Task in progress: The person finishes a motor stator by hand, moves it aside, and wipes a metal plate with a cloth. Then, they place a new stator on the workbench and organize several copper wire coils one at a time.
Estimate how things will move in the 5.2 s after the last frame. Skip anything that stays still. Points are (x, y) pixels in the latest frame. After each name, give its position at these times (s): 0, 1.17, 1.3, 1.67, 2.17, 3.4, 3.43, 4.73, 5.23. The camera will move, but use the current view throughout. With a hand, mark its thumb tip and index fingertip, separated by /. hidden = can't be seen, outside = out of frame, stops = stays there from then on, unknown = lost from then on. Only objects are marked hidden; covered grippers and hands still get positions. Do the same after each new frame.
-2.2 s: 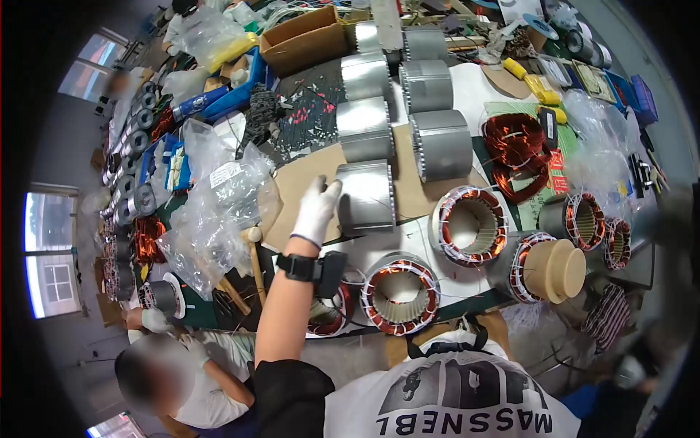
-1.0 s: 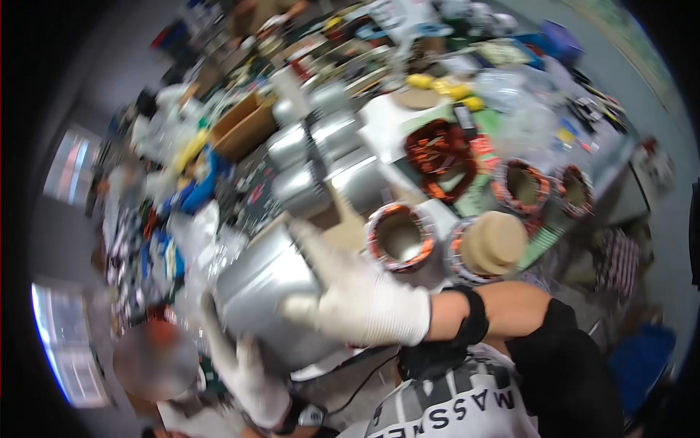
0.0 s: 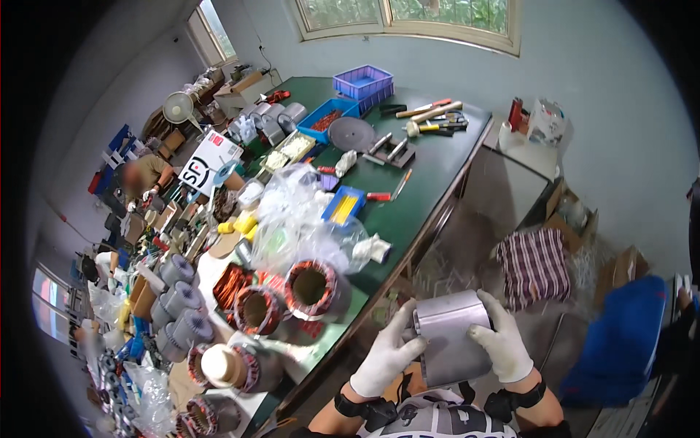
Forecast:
grey steel stator core: (453, 337) (383, 129) (379, 132) (380, 132) (377, 154) (396, 160) (396, 159) (398, 147) (398, 147)
metal roller stand: (388, 152) (388, 152) (388, 152) (388, 152) (395, 148) (397, 165) (397, 164) (402, 145) (402, 145)
pale wooden stick: (436, 112) (436, 112) (436, 112) (436, 112) (436, 112) (431, 115) (432, 115) (384, 113) (384, 113)
blue and yellow scissors: hidden (443, 114) (443, 114) (443, 114) (443, 114) hidden hidden (444, 116) (416, 107)
yellow-handled mallet: (427, 128) (427, 128) (427, 128) (427, 128) (424, 136) (418, 116) stops
small orange-handled blade: (402, 183) (402, 183) (402, 183) (399, 197) (382, 199) stops
left hand: (423, 340)/(411, 303) (372, 132)/(364, 136) (368, 143)/(359, 146) (404, 199)/(399, 199) (416, 174)/(404, 169) (442, 178)/(428, 179) (442, 177)/(428, 177) (431, 133)/(428, 133) (433, 143)/(428, 144)
right hand: (470, 332)/(477, 296) (378, 126)/(375, 125) (374, 128)/(373, 126) (392, 135)/(390, 132) (446, 140)/(446, 134) (435, 120)/(430, 116) (436, 119)/(432, 116) (433, 117)/(423, 112) (424, 106)/(415, 106)

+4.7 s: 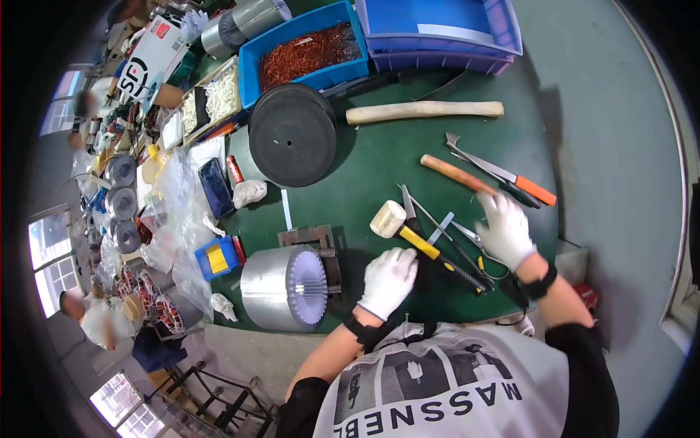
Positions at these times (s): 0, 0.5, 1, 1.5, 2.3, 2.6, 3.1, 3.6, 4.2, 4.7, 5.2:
copper wire coil bundle: (147, 227) (147, 227) (147, 227) (147, 227) (147, 227) (147, 227) (147, 227) (147, 227) (152, 238) (157, 237) (159, 221)
blue and yellow scissors: (486, 252) (484, 172) (472, 143) stops
brown wooden-handled tool: (456, 174) (456, 174) (449, 193) (435, 218) (472, 212) stops
orange-handled file: (518, 182) (518, 182) (518, 182) (518, 182) (489, 211) (505, 223) stops
black-handled metal hook tool: (490, 172) (490, 172) (490, 172) (490, 172) (473, 197) (489, 205) stops
long thin dark rod: (369, 84) (369, 84) (369, 84) (369, 84) (436, 115) (459, 128) (246, 213) hidden hidden hidden hidden
left hand: (415, 263)/(413, 255) (410, 265)/(403, 255) (424, 251)/(399, 229) (422, 262)/(400, 236) (404, 290)/(390, 263) (310, 329)/(302, 318) (220, 318)/(223, 315) (221, 319)/(222, 309) unknown
right hand: (482, 221)/(483, 193) (501, 185)/(488, 165) (465, 233)/(480, 205) (458, 260)/(461, 252) (488, 243)/(486, 233) (497, 155)/(497, 132) (293, 313)/(286, 274) (135, 253)/(133, 237) (158, 237)/(155, 231) (169, 244)/(164, 237) (169, 230)/(168, 222)

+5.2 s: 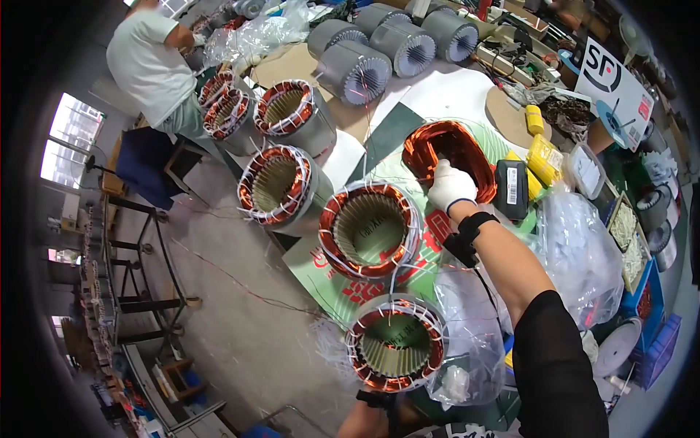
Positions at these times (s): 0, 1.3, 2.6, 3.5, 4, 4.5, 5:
copper wire coil bundle: (446, 160) (686, 265) outside outside outside outside outside
copper wire coil bundle: hidden hidden hidden outside outside (570, 422) (573, 412)

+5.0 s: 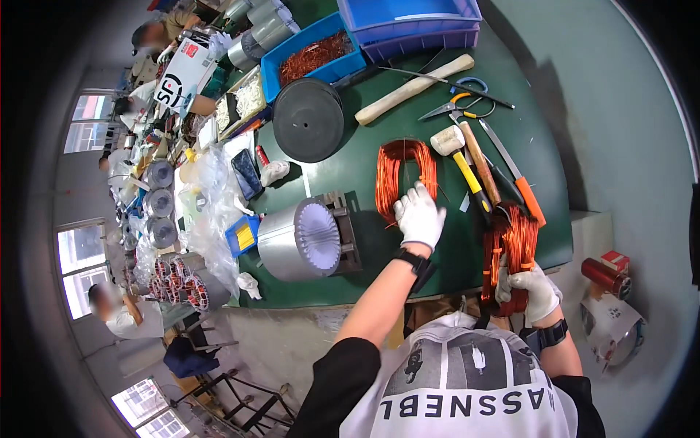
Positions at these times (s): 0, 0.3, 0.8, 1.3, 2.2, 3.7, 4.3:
copper wire coil bundle: (510, 257) (507, 262) (494, 260) (465, 242) (465, 234) (483, 249) (452, 258)
copper wire coil bundle: (406, 180) (406, 170) (404, 152) (390, 131) stops
copper wire coil bundle: hidden hidden hidden hidden (419, 227) (409, 177) (407, 182)
left hand: (440, 210)/(418, 185) (419, 198)/(414, 190) (379, 148)/(375, 132) (400, 224)/(394, 211) (424, 246)/(430, 236) (431, 221)/(422, 203) (427, 251)/(423, 235)
right hand: (516, 281)/(505, 261) (512, 285)/(502, 265) (500, 289)/(489, 266) (468, 265)/(455, 248) (467, 247)/(457, 238) (502, 258)/(493, 257) (458, 267)/(436, 254)

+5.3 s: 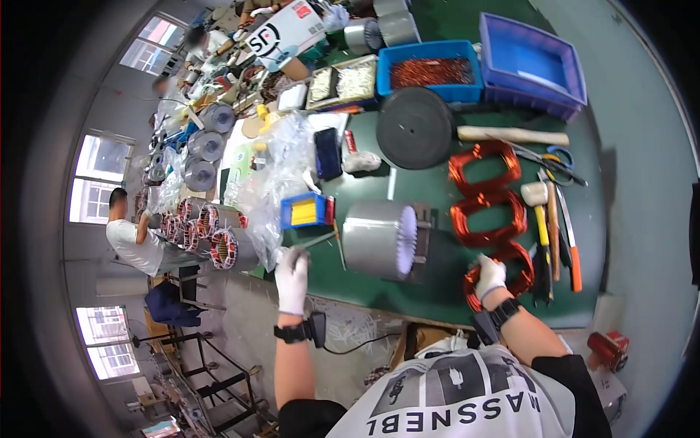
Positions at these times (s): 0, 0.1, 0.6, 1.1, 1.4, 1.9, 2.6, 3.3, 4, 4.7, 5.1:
copper wire coil bundle: (500, 276) (500, 276) (504, 284) (506, 282) (514, 278) (512, 257) (513, 265) (496, 272) (491, 269) (492, 275) (492, 275)
black round disc: (415, 128) (415, 128) (421, 132) (431, 70) stops
stool with plaid cushion: hidden hidden hidden hidden (326, 343) (406, 388) (419, 371) (390, 349) hidden hidden hidden
left hand: (305, 256)/(308, 249) (297, 218)/(301, 211) (395, 134)/(395, 134) (377, 117)/(381, 118) (293, 260)/(294, 255) (422, 361)/(418, 362) (434, 333)/(435, 334) (381, 379)/(380, 376) (260, 267)/(258, 249) (383, 290)/(388, 280) (379, 291)/(385, 280)
right hand: (479, 255)/(483, 256) (483, 256)/(487, 256) (489, 273)/(505, 276) (495, 269)/(506, 272) (502, 258)/(511, 261) (494, 289)/(495, 279) (491, 298)/(493, 288) (472, 306)/(477, 296) (465, 306)/(468, 297) (467, 364)/(467, 362) (467, 351)/(464, 347)

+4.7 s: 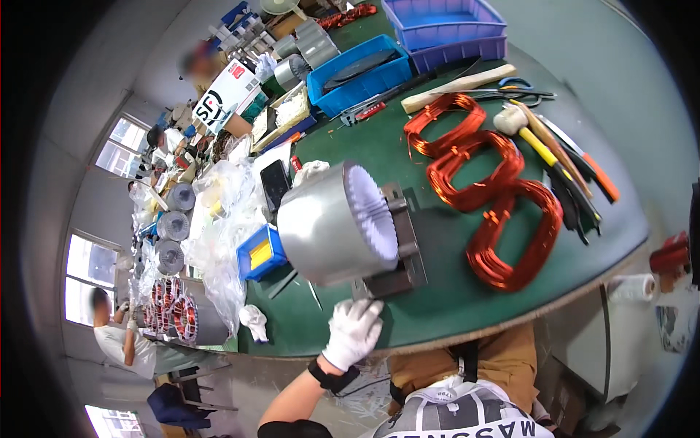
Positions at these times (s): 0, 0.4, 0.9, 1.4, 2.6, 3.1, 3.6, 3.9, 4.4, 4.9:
copper wire coil bundle: (514, 234) (514, 234) (514, 234) (501, 244) (499, 241) (498, 238) stops
thin copper wire coil: hidden hidden hidden hidden hidden (497, 233) (508, 289) (506, 311) (476, 310) (444, 334)
left hand: (378, 321)/(380, 304) (374, 325)/(377, 306) (413, 287)/(396, 265) (419, 308)/(411, 284) (477, 253)/(462, 221) (453, 252)/(454, 219) (443, 282)/(432, 253) (480, 302)/(482, 295) (427, 311)/(444, 305) (398, 338)/(407, 332)
right hand: (527, 388)/(526, 386) (522, 372)/(517, 370) (545, 328)/(545, 329) (505, 285)/(502, 280) (520, 218)/(510, 202) (521, 234)/(514, 219) (549, 249)/(536, 260) (533, 276)/(521, 282) (528, 283)/(520, 267) (655, 273)/(647, 263)

